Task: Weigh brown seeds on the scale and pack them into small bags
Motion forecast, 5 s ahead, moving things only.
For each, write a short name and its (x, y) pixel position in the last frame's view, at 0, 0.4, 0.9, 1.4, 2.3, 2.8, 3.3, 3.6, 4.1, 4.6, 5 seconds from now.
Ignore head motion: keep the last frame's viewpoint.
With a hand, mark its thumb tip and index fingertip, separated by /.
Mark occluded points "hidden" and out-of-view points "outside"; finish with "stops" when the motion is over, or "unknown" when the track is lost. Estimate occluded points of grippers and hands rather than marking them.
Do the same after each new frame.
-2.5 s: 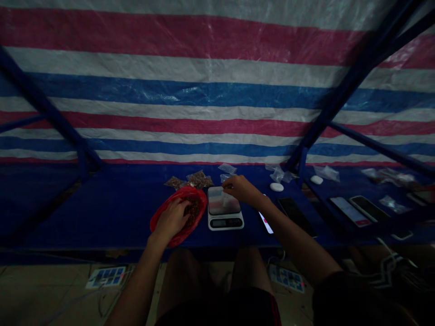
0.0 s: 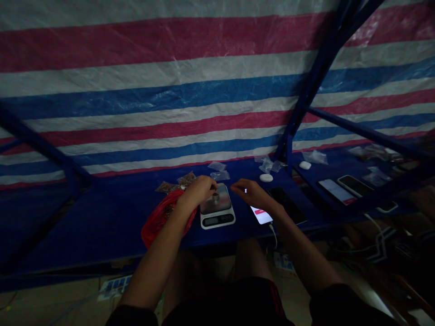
left hand: (214, 190)/(218, 191) (217, 192)/(221, 192) (218, 188)/(223, 188) (180, 212)/(183, 209) (179, 208)/(181, 210) (211, 190)/(214, 192) (214, 190)/(217, 188) (192, 198)/(195, 199) (180, 212)/(181, 213) (180, 211)/(179, 213) (178, 217)/(180, 217)
right hand: (232, 188)/(230, 191) (234, 191)/(232, 195) (235, 192)/(232, 195) (232, 208)/(228, 209) (230, 214)/(226, 215) (229, 217)/(225, 218) (230, 216)/(226, 218) (258, 222)/(252, 220) (308, 222)/(307, 216) (303, 219)/(301, 214) (265, 218)/(260, 216)

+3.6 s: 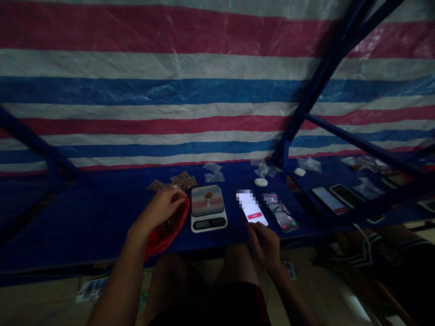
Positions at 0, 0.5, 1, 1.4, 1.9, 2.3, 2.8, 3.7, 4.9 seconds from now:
red plastic bag of seeds: (169, 226) (169, 226) (169, 226) (169, 226) (169, 226) (169, 226) (169, 226) (169, 226) (157, 225)
left hand: (184, 200)/(187, 200) (170, 213)/(171, 214) (170, 212)/(169, 214) (167, 219)/(170, 218) (171, 217)/(168, 218) (167, 215)/(167, 217) (187, 201)/(188, 200) (194, 191)/(198, 188) (156, 198)/(158, 196)
right hand: (250, 228)/(245, 225) (300, 229)/(299, 223) (296, 226)/(293, 220) (258, 224)/(253, 221) (242, 232)/(237, 230) (292, 227)/(296, 216) (274, 224)/(276, 215) (225, 223)/(221, 217) (170, 210)/(167, 211)

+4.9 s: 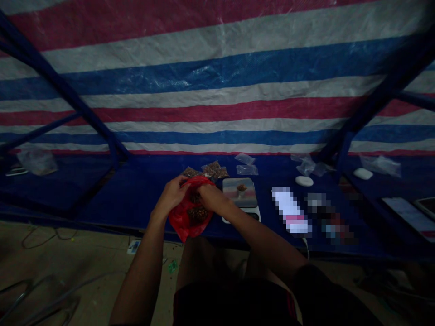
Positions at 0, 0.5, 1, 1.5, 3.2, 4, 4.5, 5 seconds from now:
red plastic bag of seeds: (192, 208) (196, 205) (193, 205) (194, 207) (181, 208) stops
black smartphone: (328, 217) (328, 217) (328, 217) (328, 217) (331, 217) (330, 218) (329, 218) (336, 183)
left hand: (190, 183)/(191, 181) (196, 203)/(199, 200) (197, 204)/(199, 201) (201, 200)/(204, 201) (215, 198)/(218, 193) (218, 206)/(222, 201) (215, 204)/(220, 206) (215, 207)/(218, 207)
right hand: (203, 196)/(199, 197) (203, 196)/(201, 198) (209, 196)/(205, 200) (245, 184)/(240, 185) (311, 206)/(322, 204) unknown

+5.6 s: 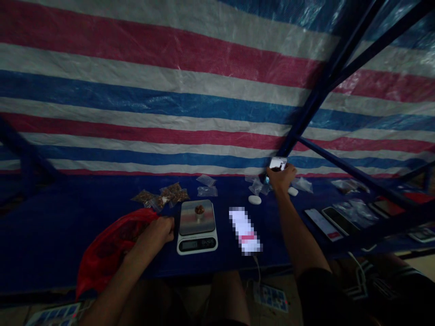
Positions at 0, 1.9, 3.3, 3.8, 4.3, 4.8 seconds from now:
black smartphone: (276, 169) (266, 172) stops
small clear plastic bag: (207, 191) (207, 191) (207, 191) (207, 191) (212, 189) (207, 181)
small clump of brown seeds: (200, 210) (200, 210) (200, 210) (203, 210) (206, 217) (208, 213)
left hand: (170, 233)/(172, 236) (202, 207)/(205, 210) (104, 236)/(89, 226) (156, 204)/(162, 201) (215, 200)/(215, 189) (209, 186)/(208, 183)
right hand: (269, 169)/(285, 165) (258, 171)/(260, 166) (203, 219)/(203, 202) (200, 215)/(202, 206) (204, 225)/(205, 216) (207, 220)/(207, 210)

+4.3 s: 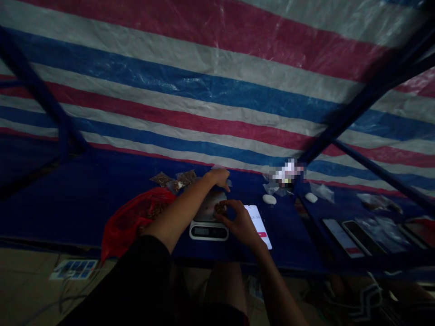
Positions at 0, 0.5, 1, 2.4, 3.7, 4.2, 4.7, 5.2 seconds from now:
small clear plastic bag: (226, 182) (223, 173) (194, 197) (204, 201) (185, 202) (188, 192) (189, 188) (191, 190)
small clump of brown seeds: (220, 208) (223, 204) (220, 203) (198, 196) hidden (186, 193) (181, 187) hidden
left hand: (229, 193)/(230, 182) (225, 178)/(224, 175) (194, 197)/(199, 188) (212, 212)/(204, 181) (194, 213)/(188, 187) (192, 198)/(190, 180) (187, 193)/(180, 175) (135, 228)/(138, 216)
right hand: (218, 215)/(220, 207) (222, 211)/(223, 201) (219, 211)/(219, 201) (210, 205)/(197, 199) (190, 203)/(187, 203) (226, 231)/(232, 239) (205, 235)/(206, 240) (163, 220)/(150, 218)

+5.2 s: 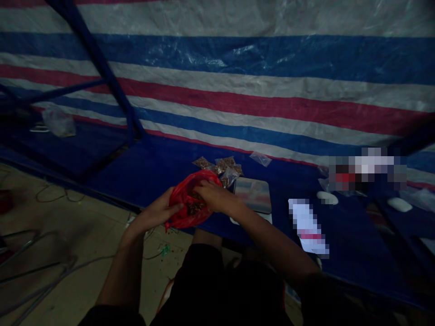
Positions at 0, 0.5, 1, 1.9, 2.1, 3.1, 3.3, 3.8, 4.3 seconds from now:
small clump of brown seeds: hidden hidden hidden (213, 186) (248, 179) (256, 181) (259, 181) (258, 184) (257, 187)
left hand: (185, 201)/(186, 192) (182, 188)/(182, 181) (198, 207)/(200, 198) (195, 201)/(200, 201) (196, 200)/(200, 201) (252, 182)/(255, 182) (256, 183)/(260, 183) (261, 184)/(267, 184) (258, 175)/(264, 176)
right hand: (206, 199)/(194, 195) (211, 193)/(205, 194) (203, 206)/(200, 201) (215, 191)/(210, 194) (250, 183)/(245, 186) (260, 184)/(255, 182) (264, 181)/(260, 178) (275, 181)/(270, 180) (250, 198)/(250, 200)

